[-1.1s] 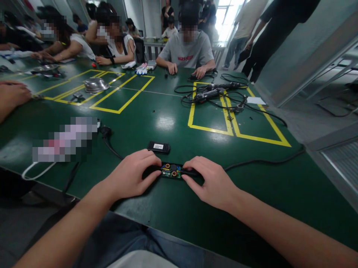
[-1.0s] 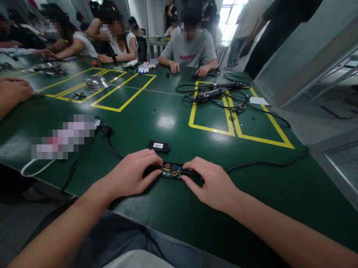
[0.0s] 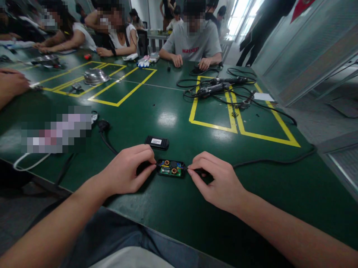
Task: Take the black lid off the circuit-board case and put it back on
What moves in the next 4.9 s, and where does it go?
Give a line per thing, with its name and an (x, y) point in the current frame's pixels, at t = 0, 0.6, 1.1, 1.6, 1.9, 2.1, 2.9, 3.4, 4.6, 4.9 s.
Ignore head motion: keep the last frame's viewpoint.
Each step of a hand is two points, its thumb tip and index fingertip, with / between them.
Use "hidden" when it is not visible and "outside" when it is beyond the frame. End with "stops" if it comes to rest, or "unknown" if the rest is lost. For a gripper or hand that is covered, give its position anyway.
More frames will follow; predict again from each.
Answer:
black case lid with white label: (157, 142) (157, 142) (156, 143) (169, 167) (172, 167) (172, 168) (163, 142) (162, 145) stops
left hand: (153, 164)/(153, 169) (155, 165)/(153, 171) (155, 150)/(162, 143) (166, 172)/(177, 163) (168, 173)/(179, 164) (170, 173)/(179, 166) (164, 150)/(165, 138) (158, 162)/(159, 161) (155, 166)/(158, 166) (154, 166)/(157, 168)
right hand: (192, 169)/(190, 175) (190, 170)/(189, 177) (190, 170)/(188, 172) (194, 174)/(188, 167) (192, 174)/(186, 167) (192, 175)/(185, 165) (192, 171)/(186, 155) (187, 170)/(185, 171) stops

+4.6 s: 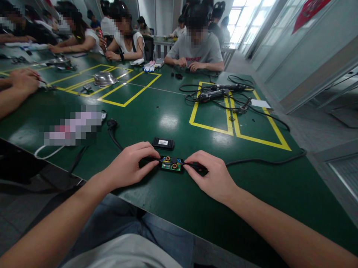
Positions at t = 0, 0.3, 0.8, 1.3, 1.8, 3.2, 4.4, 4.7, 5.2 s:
black case lid with white label: (163, 143) (163, 143) (163, 143) (164, 146) (172, 163) (166, 145) (166, 145) (166, 146) (172, 165)
left hand: (157, 161)/(159, 161) (156, 161)/(158, 164) (157, 162)/(158, 167) (164, 152)/(167, 141) (169, 169)/(176, 161) (157, 164)/(158, 165) (164, 151)/(165, 151) (169, 150)/(174, 144) (173, 170)/(180, 163)
right hand: (186, 165)/(182, 167) (185, 165)/(183, 167) (185, 165)/(184, 170) (191, 166)/(184, 160) (186, 172)/(181, 162) (182, 168)/(180, 167) (181, 166)/(180, 169) (183, 166)/(180, 167) (188, 173)/(182, 162)

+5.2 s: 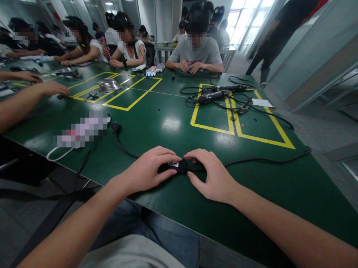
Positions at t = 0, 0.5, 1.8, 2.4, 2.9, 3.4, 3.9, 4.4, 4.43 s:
black case lid with white label: (174, 165) (174, 165) (172, 141) (172, 141) (171, 142) (170, 152) (173, 164) stops
left hand: (175, 170)/(182, 163) (174, 171)/(179, 165) (161, 164)/(160, 165) (160, 163)/(158, 166) (167, 145)/(168, 140) (171, 158)/(178, 147) (171, 172)/(179, 162) (171, 171)/(177, 167) (172, 172)/(177, 166)
right hand: (190, 173)/(184, 163) (183, 170)/(181, 162) (183, 168)/(183, 167) (187, 164)/(187, 169) (188, 164)/(184, 160) (190, 164)/(186, 154) (190, 171)/(184, 160) (183, 172)/(181, 162) (183, 172)/(181, 162)

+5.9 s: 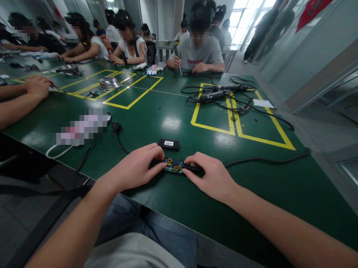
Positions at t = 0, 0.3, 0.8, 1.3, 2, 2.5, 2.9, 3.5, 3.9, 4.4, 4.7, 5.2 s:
black case lid with white label: (169, 144) (169, 144) (169, 144) (169, 144) (169, 144) (169, 144) (168, 145) (160, 150) (155, 147) (161, 146) (168, 154) (172, 162)
left hand: (165, 164)/(161, 165) (163, 162)/(158, 166) (162, 163)/(159, 165) (158, 161)/(159, 165) (157, 162)/(159, 164) (158, 162)/(164, 157) (159, 156)/(164, 148) (151, 150)/(160, 147) (152, 150)/(152, 145) (156, 151)/(157, 145) (160, 158)/(164, 154) (164, 166)/(170, 159)

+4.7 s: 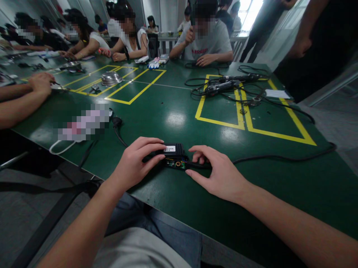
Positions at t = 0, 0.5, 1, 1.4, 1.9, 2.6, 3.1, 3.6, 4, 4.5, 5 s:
black case lid with white label: (170, 150) (175, 158) (176, 160) (176, 161) (176, 160) (162, 142) (162, 142) (162, 142) (162, 142) (162, 141) (176, 159)
left hand: (162, 155)/(166, 150) (167, 162)/(173, 155) (169, 164)/(175, 157) (170, 166)/(176, 159) (169, 162)/(173, 157) (164, 159)/(167, 161) (164, 160)/(166, 161) (162, 159)/(165, 164) (161, 160)/(162, 165) (158, 146)/(161, 138) (169, 164)/(177, 155)
right hand: (190, 170)/(188, 156) (190, 169)/(187, 156) (189, 167)/(185, 158) (188, 168)/(185, 159) (189, 169)/(185, 157) (190, 164)/(186, 165) (190, 165)/(188, 165) (190, 165)/(187, 166) (191, 163)/(188, 167) (192, 163)/(190, 168) (197, 170)/(189, 152)

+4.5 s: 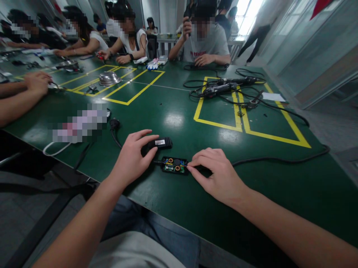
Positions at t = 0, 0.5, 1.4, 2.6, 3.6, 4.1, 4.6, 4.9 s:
black case lid with white label: (160, 143) (174, 161) (161, 141) (160, 142) (163, 143) (175, 164) (174, 158) (161, 144)
left hand: (156, 147)/(159, 139) (168, 166)/(175, 157) (155, 148)/(154, 142) (159, 162)/(160, 167) (157, 149)/(159, 140) (167, 169)/(175, 163) (165, 164)/(167, 154) (154, 149)/(153, 148)
right hand: (190, 164)/(188, 170) (195, 172)/(187, 154) (188, 171)/(185, 159) (190, 166)/(187, 168) (192, 168)/(187, 157) (186, 171)/(183, 162) (187, 172)/(184, 157) (189, 171)/(187, 164)

